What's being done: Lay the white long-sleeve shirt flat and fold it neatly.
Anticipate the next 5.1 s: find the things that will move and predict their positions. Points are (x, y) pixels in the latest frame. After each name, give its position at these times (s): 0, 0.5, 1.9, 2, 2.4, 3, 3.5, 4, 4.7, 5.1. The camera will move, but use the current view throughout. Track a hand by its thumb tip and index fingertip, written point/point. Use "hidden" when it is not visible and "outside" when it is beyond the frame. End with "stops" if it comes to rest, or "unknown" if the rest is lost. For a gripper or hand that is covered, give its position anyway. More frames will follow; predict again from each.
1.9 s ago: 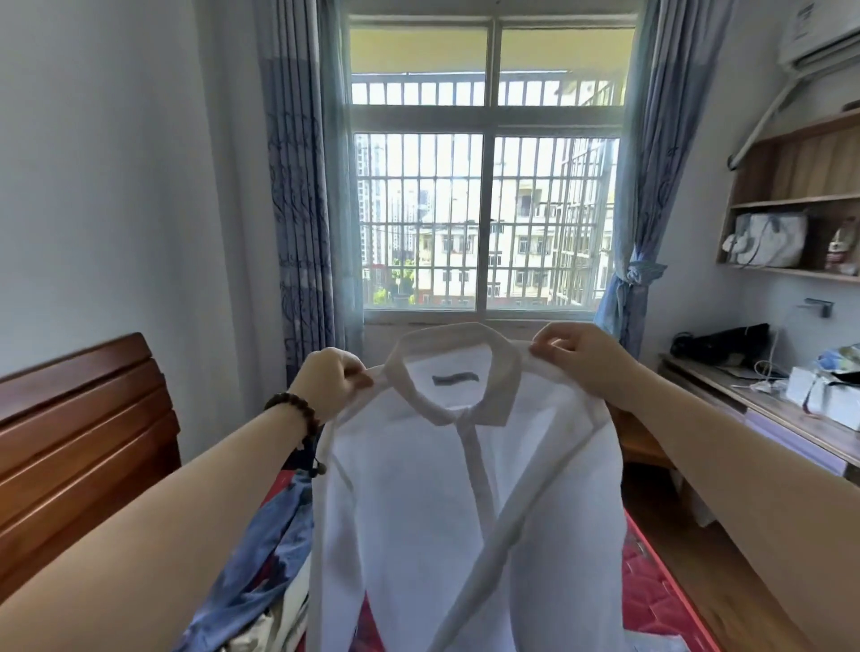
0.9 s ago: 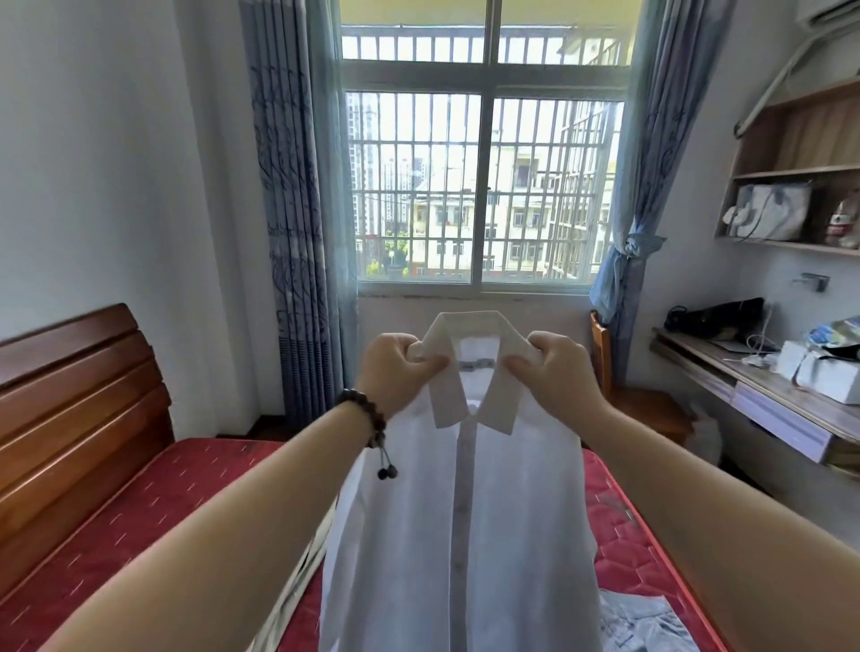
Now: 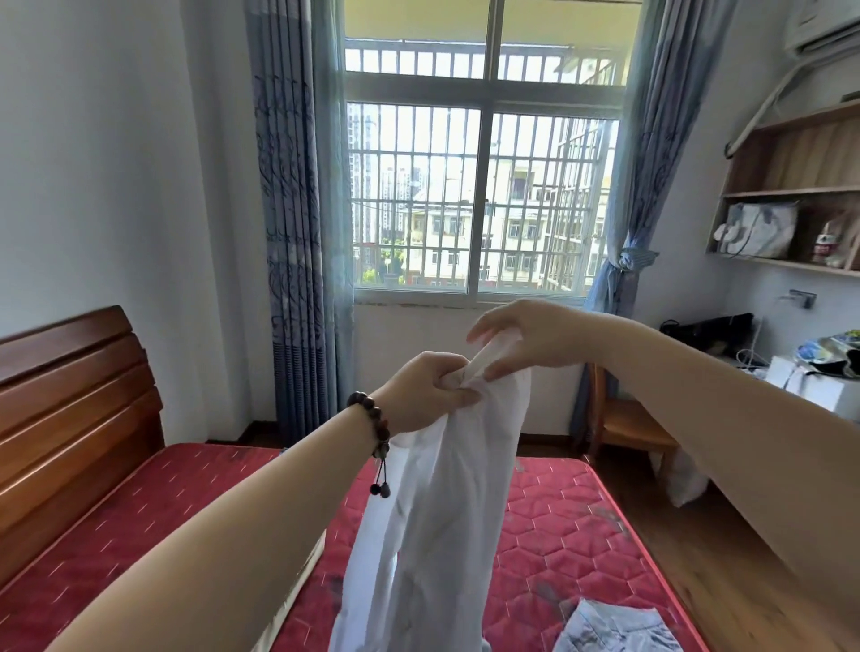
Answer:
white long-sleeve shirt: (441, 524) (452, 530) (490, 537) (491, 539) (464, 533) (462, 512) (477, 577) outside outside outside
left hand: (474, 392)/(468, 392) (419, 405)/(438, 409) (438, 437)/(432, 446) (437, 434)/(414, 447) (410, 446)/(375, 454) (413, 504)/(404, 516) (344, 488)/(339, 489) outside outside outside
right hand: (479, 376)/(466, 348) (476, 348)/(487, 346) (526, 374)/(512, 365) (535, 389)/(517, 376) (501, 343)/(504, 339) (481, 323)/(481, 323) (567, 352)/(570, 353) (608, 548)/(607, 536) outside (411, 637)/(400, 640)

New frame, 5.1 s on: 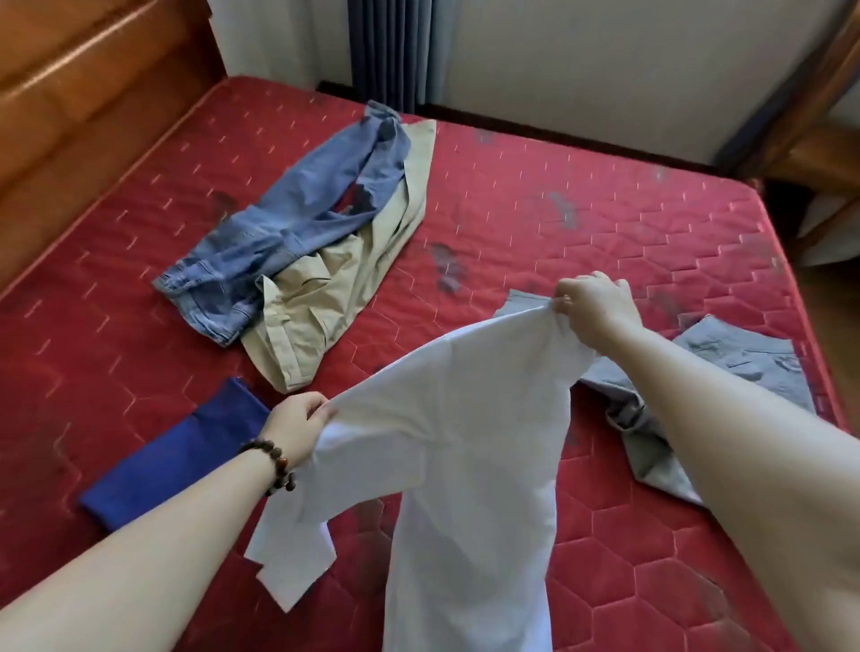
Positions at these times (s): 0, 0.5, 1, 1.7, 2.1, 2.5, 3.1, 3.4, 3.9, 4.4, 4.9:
white long-sleeve shirt: (473, 484) (455, 423) (455, 426) (457, 409) (458, 400) (455, 409) (459, 425) (455, 436) (459, 460) stops
left hand: (332, 404)/(327, 424) (367, 356)/(354, 344) (439, 366)/(432, 342) (422, 342)/(404, 321) (415, 322)/(402, 329) (453, 352)/(449, 329) (447, 438)/(431, 415) (456, 488)/(438, 460) (455, 529)/(441, 493) (437, 590)/(412, 545) (452, 519)/(430, 480)
right hand: (572, 297)/(554, 298) (504, 321)/(506, 297) (466, 354)/(475, 327) (510, 314)/(522, 302) (489, 311)/(495, 316) (459, 352)/(459, 331) (479, 435)/(483, 415) (468, 477)/(466, 451) (473, 530)/(473, 497) (503, 606)/(521, 568) (476, 528)/(488, 493)

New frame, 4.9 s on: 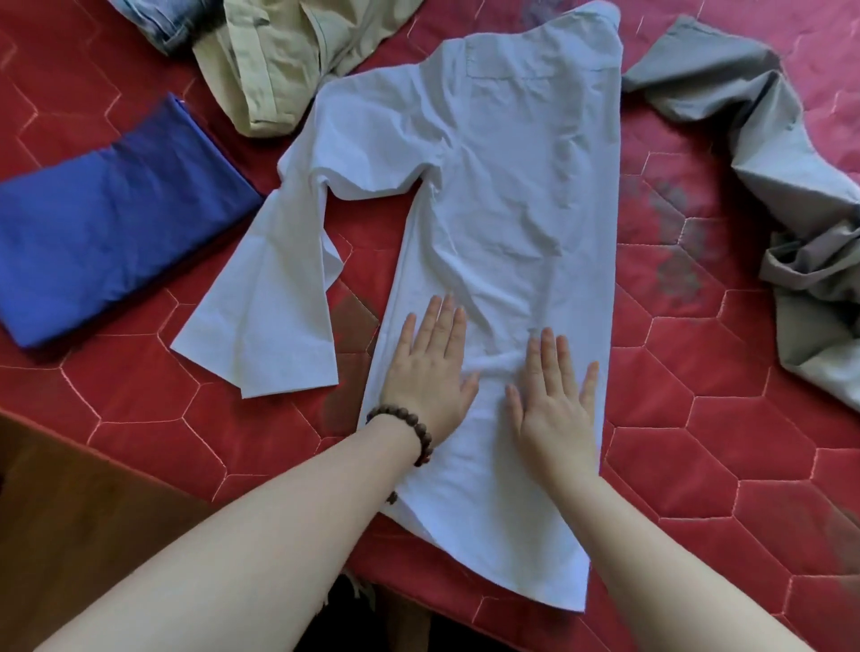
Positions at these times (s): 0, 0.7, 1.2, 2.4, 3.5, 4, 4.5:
white long-sleeve shirt: (504, 282) (516, 242) (521, 239) (466, 173) (476, 177) (463, 164) (452, 161)
left hand: (477, 362)/(453, 300) (482, 269)/(463, 219) (483, 271)/(463, 221) (206, 186)/(183, 204) (209, 224)/(191, 173) (114, 178)/(90, 192) (126, 160)/(61, 160)
right hand: (511, 383)/(539, 339) (482, 190)/(469, 160) (535, 167)/(537, 135) (333, 189)/(319, 181) (374, 183)/(355, 137) (359, 198)/(364, 147) (333, 191)/(355, 152)

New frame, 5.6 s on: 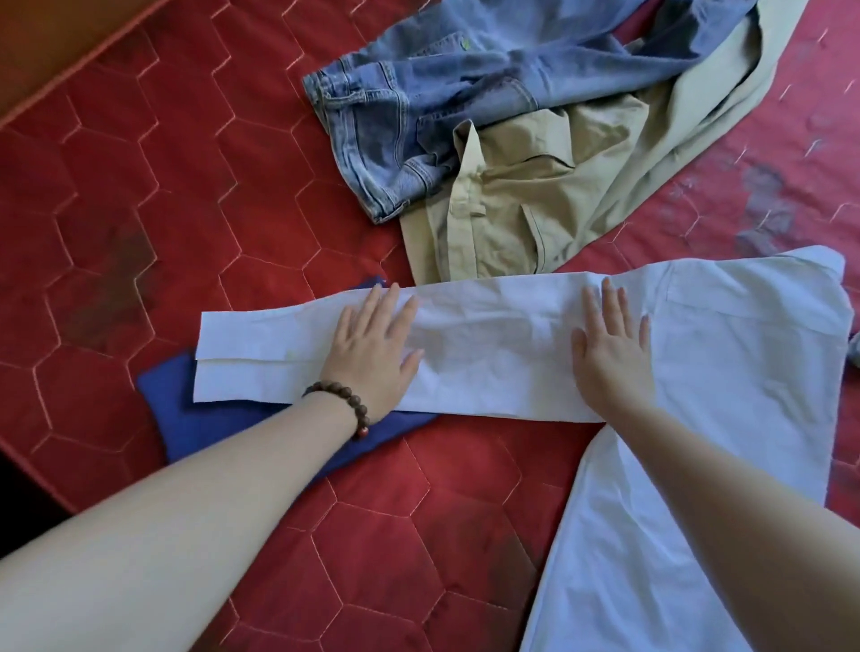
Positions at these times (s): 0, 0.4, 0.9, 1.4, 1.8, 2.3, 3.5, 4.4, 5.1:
white long-sleeve shirt: (705, 464) (693, 455) (605, 403) (597, 395) (706, 465) (712, 538) (694, 528) (687, 494) (677, 466)
left hand: (417, 348)/(407, 296) (381, 354)/(343, 305) (313, 373)/(268, 329) (230, 354)/(251, 331) (422, 331)/(407, 249) (641, 469)/(634, 380) (622, 422)/(655, 382) (642, 449)/(647, 406) (636, 306)/(640, 284)
right hand: (578, 330)/(589, 289) (542, 328)/(568, 292) (321, 364)/(344, 315) (279, 393)/(326, 305) (490, 307)/(481, 240) outside outside (766, 375)/(762, 378) (770, 347)/(784, 354)

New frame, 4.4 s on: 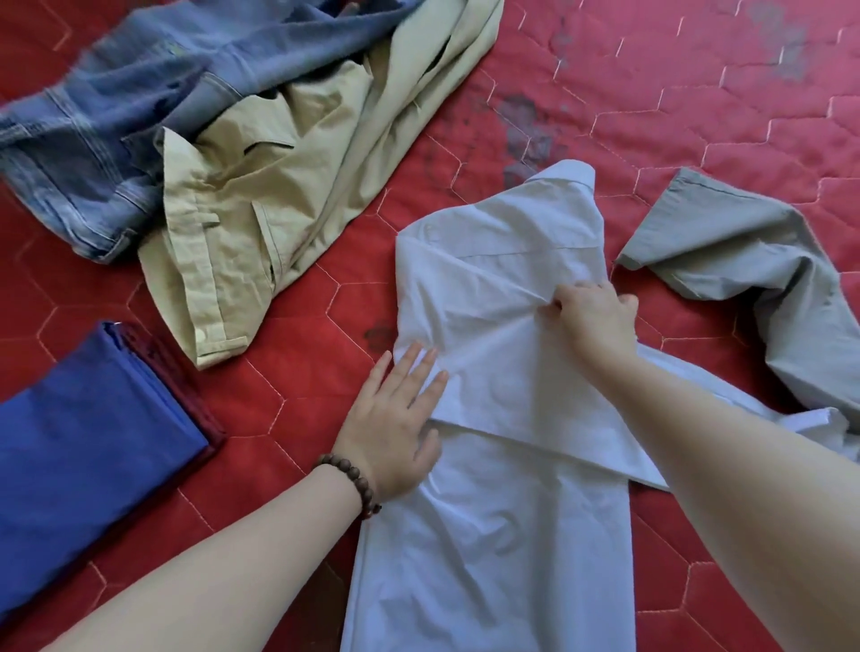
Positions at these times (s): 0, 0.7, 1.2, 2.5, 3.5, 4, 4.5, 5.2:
white long-sleeve shirt: (500, 450) (490, 423) (478, 399) (470, 428) (476, 425) (472, 419) (480, 418) (481, 414)
left hand: (431, 420)/(440, 371) (402, 272)/(407, 248) (446, 302)/(418, 247) (602, 399)/(594, 338) (616, 429)/(619, 353) stops
right hand: (556, 303)/(558, 307) (554, 274)/(570, 277) (541, 274)/(577, 294) (640, 406)/(661, 368) (761, 423)/(796, 407) (746, 437)/(799, 409) (782, 412)/(831, 392) (721, 426)/(746, 378)

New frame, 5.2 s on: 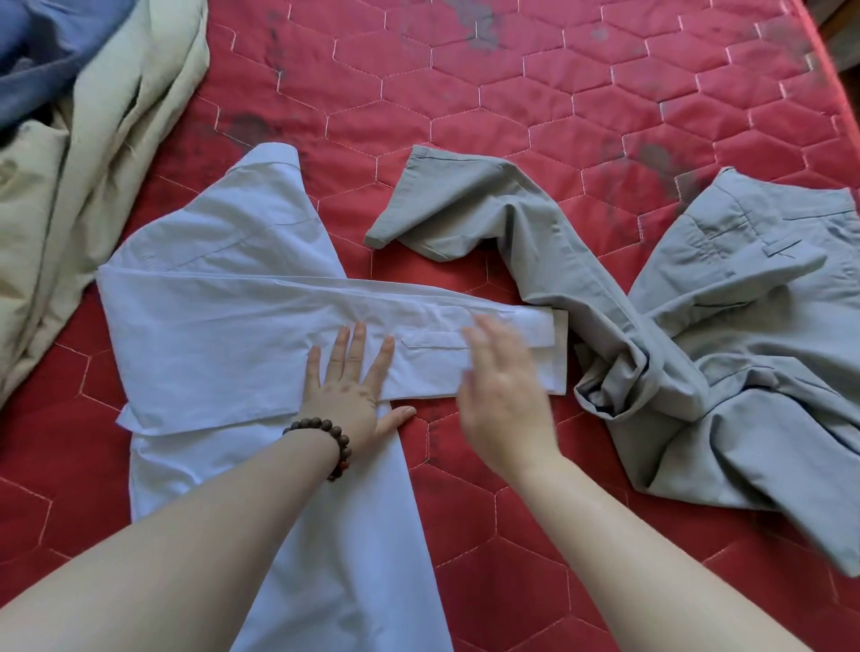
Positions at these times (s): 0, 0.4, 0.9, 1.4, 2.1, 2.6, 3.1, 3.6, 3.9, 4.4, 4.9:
white long-sleeve shirt: (262, 437) (258, 437) (265, 440) (246, 451) (261, 435) (272, 428) (269, 421) (271, 426) (263, 432) stops
left hand: (412, 401)/(385, 333) (412, 401)/(386, 332) (405, 405)/(388, 327) (207, 287)/(214, 310) (163, 384)/(139, 355) (188, 339)/(166, 300) (213, 423)/(155, 350) (147, 437)/(151, 385) (132, 436)/(127, 387) (118, 432)/(115, 414) (112, 437)/(116, 371)
right hand: (469, 369)/(474, 320) (472, 358)/(506, 316) (520, 351)/(521, 352) (304, 344)/(295, 289) (289, 376)/(309, 325) (320, 297)/(345, 286) (328, 281)/(353, 260) (327, 285)/(339, 287) (325, 296)/(329, 300) (320, 304)/(330, 312) (316, 303)/(327, 312)

